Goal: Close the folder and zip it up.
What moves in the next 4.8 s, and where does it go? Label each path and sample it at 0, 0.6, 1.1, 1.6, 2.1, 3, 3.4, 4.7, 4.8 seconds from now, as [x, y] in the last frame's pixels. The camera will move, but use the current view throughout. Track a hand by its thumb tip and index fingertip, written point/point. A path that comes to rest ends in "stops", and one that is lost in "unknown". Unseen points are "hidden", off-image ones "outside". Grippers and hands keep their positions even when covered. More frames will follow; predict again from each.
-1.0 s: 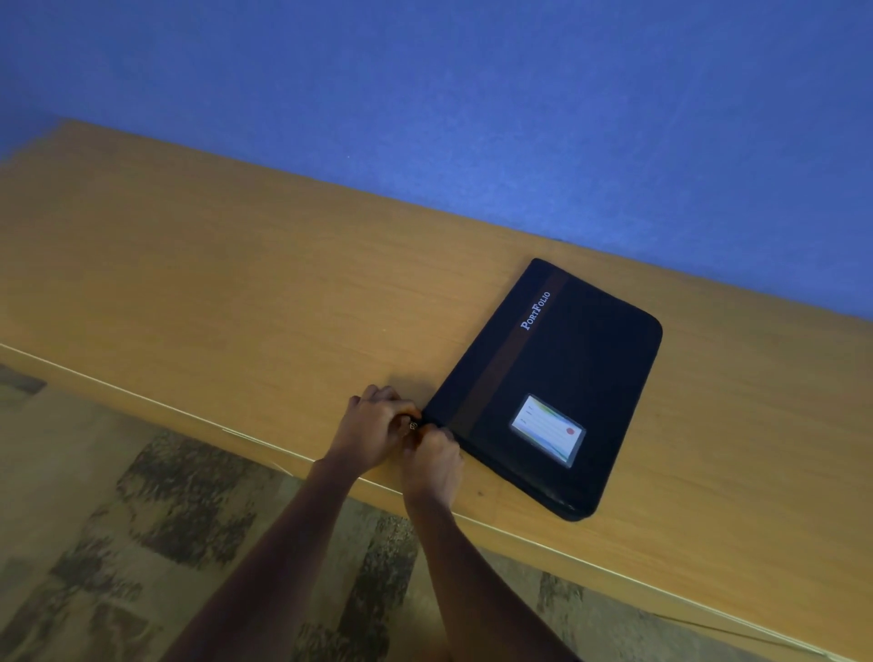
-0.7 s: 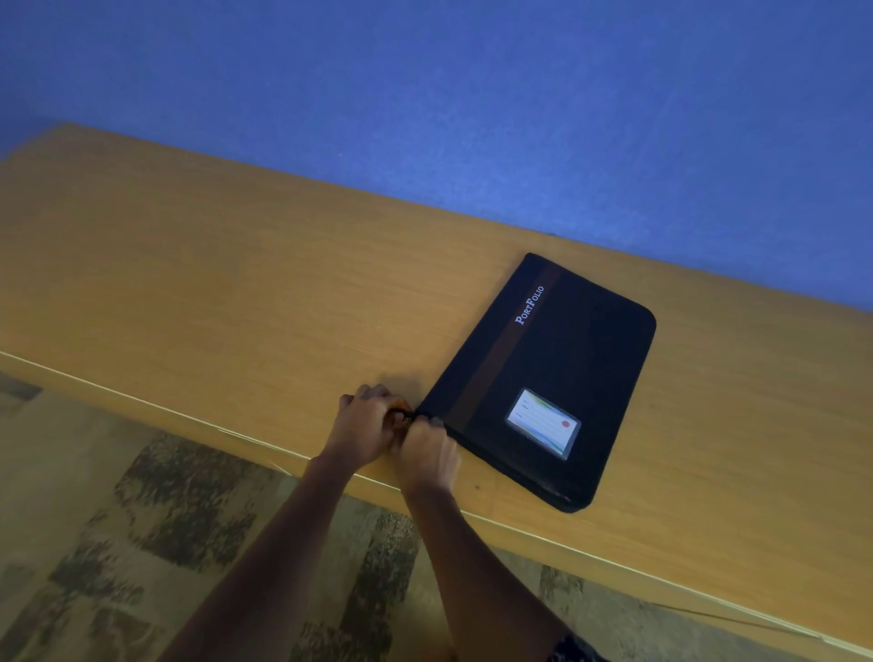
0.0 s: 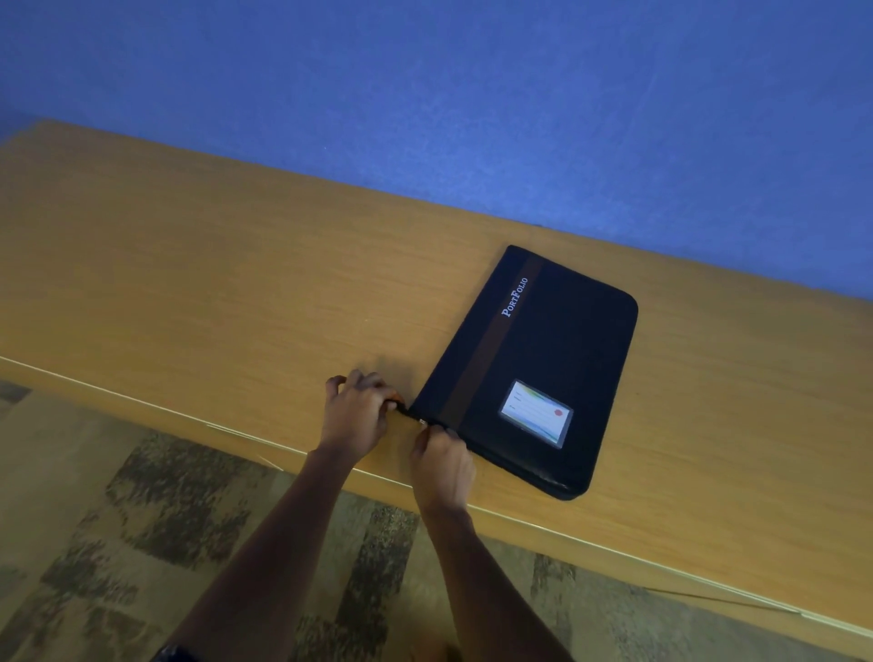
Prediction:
left hand: [386, 405]/[393, 401] [379, 407]/[389, 394] [530, 450]/[530, 404] [571, 444]/[561, 393] [585, 485]/[572, 416] [587, 472]/[591, 447] [594, 464]/[597, 440] [628, 353]/[604, 307] [633, 340]/[605, 289]
right hand: [431, 431]/[428, 444] [564, 506]/[558, 515] [593, 505]/[593, 499] [622, 493]/[619, 488] [616, 475]/[618, 469] [627, 452]/[631, 454] [626, 457]/[630, 459] [627, 316]/[625, 315] [626, 315]/[625, 315]

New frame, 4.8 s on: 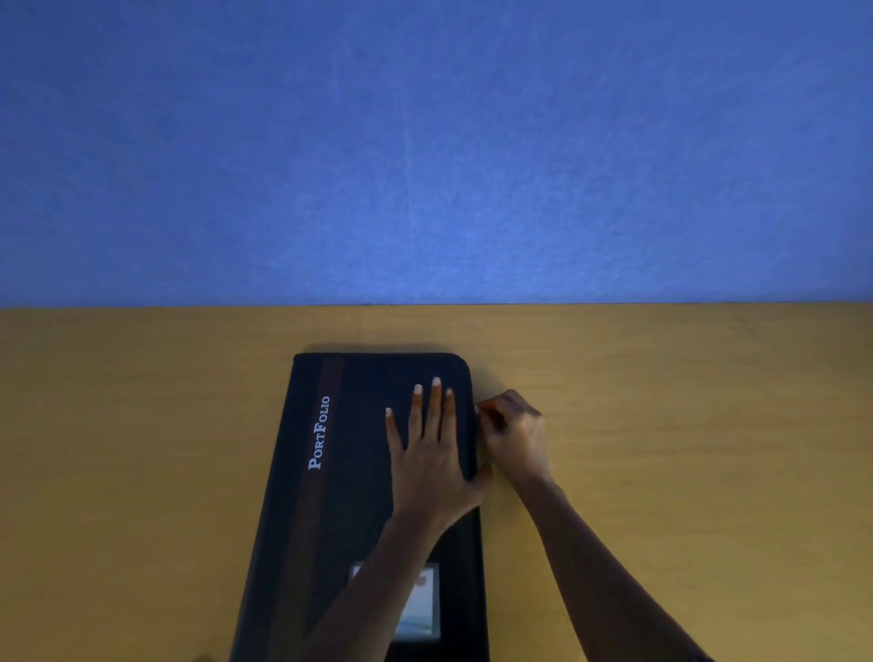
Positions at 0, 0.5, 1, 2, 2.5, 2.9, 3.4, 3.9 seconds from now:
black zippered portfolio folder: [370, 516] [371, 503] [377, 506] [382, 501] [384, 501] [381, 515] [386, 518] [351, 525]
left hand: [488, 460]/[444, 394] [480, 454]/[461, 409] [484, 462]/[474, 420] [488, 467]/[484, 429] [486, 473]/[479, 427] [393, 468]/[365, 433] [289, 495]/[267, 490] [254, 493]/[249, 488]
right hand: [481, 413]/[481, 412] [477, 390]/[482, 392] [488, 393]/[491, 398] [348, 344]/[351, 345] [383, 334]/[381, 324] [485, 434]/[506, 429] [461, 520]/[476, 531] [431, 544]/[447, 544]

